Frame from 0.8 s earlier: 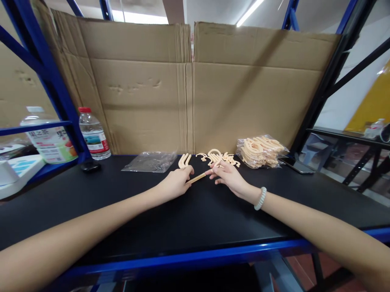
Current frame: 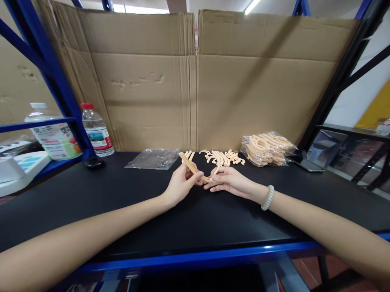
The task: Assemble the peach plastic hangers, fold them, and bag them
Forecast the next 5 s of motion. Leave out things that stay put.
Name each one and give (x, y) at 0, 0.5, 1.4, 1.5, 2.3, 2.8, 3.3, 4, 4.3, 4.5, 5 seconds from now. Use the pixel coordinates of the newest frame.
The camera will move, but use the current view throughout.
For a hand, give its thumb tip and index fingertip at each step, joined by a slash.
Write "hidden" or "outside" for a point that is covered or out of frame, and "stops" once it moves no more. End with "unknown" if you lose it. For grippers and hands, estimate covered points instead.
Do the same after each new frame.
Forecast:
peach plastic hanger hook: (216, 167) (216, 171) (215, 170) (214, 169) (202, 158) (202, 158) (203, 160) (202, 166) (202, 168) (202, 168) (203, 164)
peach plastic hanger arm: hidden hidden hidden hidden (217, 156) (217, 153) (215, 160) (214, 162) (215, 163) (213, 165) (209, 160)
left hand: (204, 174)/(197, 169) (206, 176)/(199, 171) (207, 173)/(200, 171) (211, 178)/(204, 175) (206, 175)/(204, 171) (206, 175)/(203, 171) (208, 178)/(204, 174) (211, 183)/(205, 180) (211, 185)/(204, 182) (210, 186)/(204, 182) (208, 182)/(203, 180)
right hand: (211, 177)/(213, 178) (211, 179)/(215, 179) (208, 180)/(211, 180) (207, 180)/(209, 179) (217, 166)/(216, 166) (224, 151)/(221, 152) (217, 163)/(217, 163) (209, 178)/(207, 178) (208, 180)/(206, 179) (208, 183)/(207, 181) (206, 182)/(210, 180)

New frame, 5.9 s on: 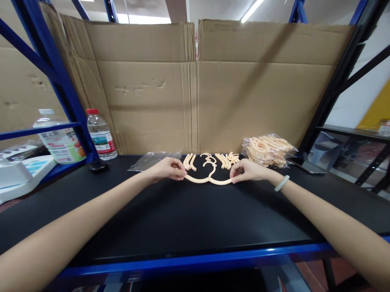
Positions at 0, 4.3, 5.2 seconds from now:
peach plastic hanger arm: (222, 182) (214, 177) (214, 177)
peach plastic hanger hook: (210, 159) (209, 158) (210, 174)
right hand: (232, 182)/(232, 180) (213, 160)/(212, 161) (215, 180)/(213, 182)

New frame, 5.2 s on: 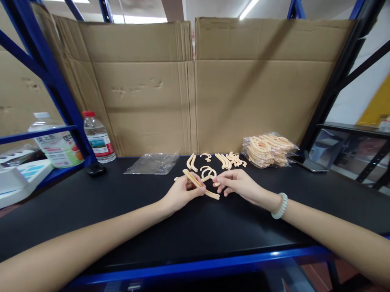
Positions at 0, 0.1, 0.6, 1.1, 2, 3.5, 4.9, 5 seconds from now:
peach plastic hanger arm: (200, 187) (201, 187) (196, 186) (195, 184) (196, 186) (194, 181) (189, 174) (189, 174)
peach plastic hanger hook: (210, 176) (210, 176) (223, 171) (224, 172) (219, 170) (223, 169) (205, 167) (205, 167)
right hand: (215, 182)/(214, 184) (215, 184)/(215, 182) (216, 186)/(218, 184) (218, 186)/(217, 187) (216, 186)/(221, 186) (214, 184)/(220, 184) (224, 167)/(221, 169) (224, 167)/(221, 170)

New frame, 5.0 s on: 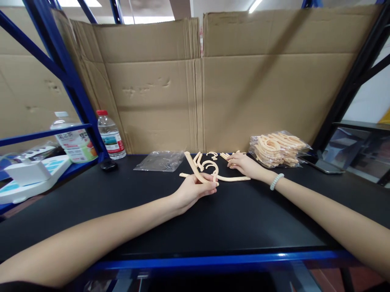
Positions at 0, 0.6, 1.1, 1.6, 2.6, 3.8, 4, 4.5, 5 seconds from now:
peach plastic hanger arm: (185, 174) (185, 174) (185, 174) (185, 174) (185, 174) (185, 174) (185, 174) (185, 174) (208, 176)
peach plastic hanger arm: (196, 171) (193, 172) (192, 172) (194, 173) (198, 176) (196, 182) (199, 184) (200, 181) (207, 173)
peach plastic hanger hook: (212, 165) (209, 166) (210, 166) (211, 171) (212, 175) (207, 170) (214, 164) (214, 168) (219, 162)
peach plastic hanger arm: (227, 157) (223, 168) (219, 158) (233, 168) (227, 175) (226, 185) (227, 185) (228, 183) (234, 174)
left hand: (219, 185)/(215, 182) (217, 185)/(213, 182) (218, 185)/(214, 182) (220, 188)/(214, 184) (219, 194)/(212, 190) (192, 185)/(196, 181) (191, 185)/(192, 185) (191, 179)/(192, 181) (196, 174)/(203, 174)
right hand: (230, 166)/(228, 169) (232, 163)/(228, 162) (227, 174)/(225, 167) (223, 183)/(221, 178) (219, 195)/(219, 192) (241, 185)/(241, 184) (240, 186)/(242, 185) (242, 183)/(242, 183) (248, 173)/(245, 175)

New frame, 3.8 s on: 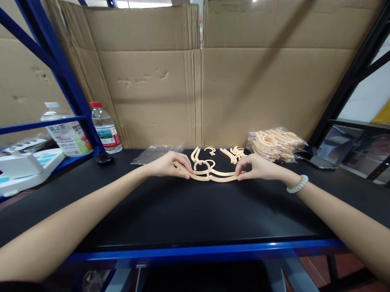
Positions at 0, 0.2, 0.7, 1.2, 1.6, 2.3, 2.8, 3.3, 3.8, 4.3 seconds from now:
peach plastic hanger hook: (210, 162) (210, 162) (210, 162) (217, 159) stops
peach plastic hanger arm: (224, 174) (224, 174) (224, 174) (232, 170) stops
peach plastic hanger arm: (194, 176) (197, 178) (198, 176) (206, 168) stops
peach plastic hanger hook: (205, 165) (211, 158) (211, 163) (217, 157) stops
peach plastic hanger arm: (224, 179) (225, 179) (226, 177) (232, 168) stops
left hand: (190, 178)/(193, 175) (189, 179)/(189, 179) (188, 173)/(190, 175) (193, 169)/(200, 168) (191, 168)/(200, 168) (191, 168)/(195, 167) stops
right hand: (238, 179)/(238, 178) (237, 181)/(238, 180) (239, 177)/(239, 178) (245, 168)/(242, 170) stops

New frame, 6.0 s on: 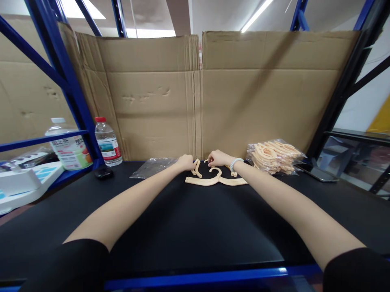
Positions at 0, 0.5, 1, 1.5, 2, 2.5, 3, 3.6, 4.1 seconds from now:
peach plastic hanger arm: (194, 165) (193, 161) (198, 179) (202, 192) (201, 192) (200, 194) stops
peach plastic hanger hook: (208, 161) (215, 156) (222, 166) (229, 177) (233, 182) (227, 179) stops
left hand: (196, 165)/(192, 164) (195, 163)/(192, 161) (204, 179)/(205, 174) (212, 196)/(204, 193) (211, 197)/(207, 194) (211, 199)/(207, 196) (211, 203)/(206, 200) stops
right hand: (210, 166)/(208, 165) (214, 154)/(213, 157) (226, 176)/(225, 169) (225, 189)/(227, 185) (224, 193)/(224, 188) (223, 196)/(222, 195) (223, 199)/(223, 197) (219, 199)/(223, 197) (219, 198)/(225, 196)

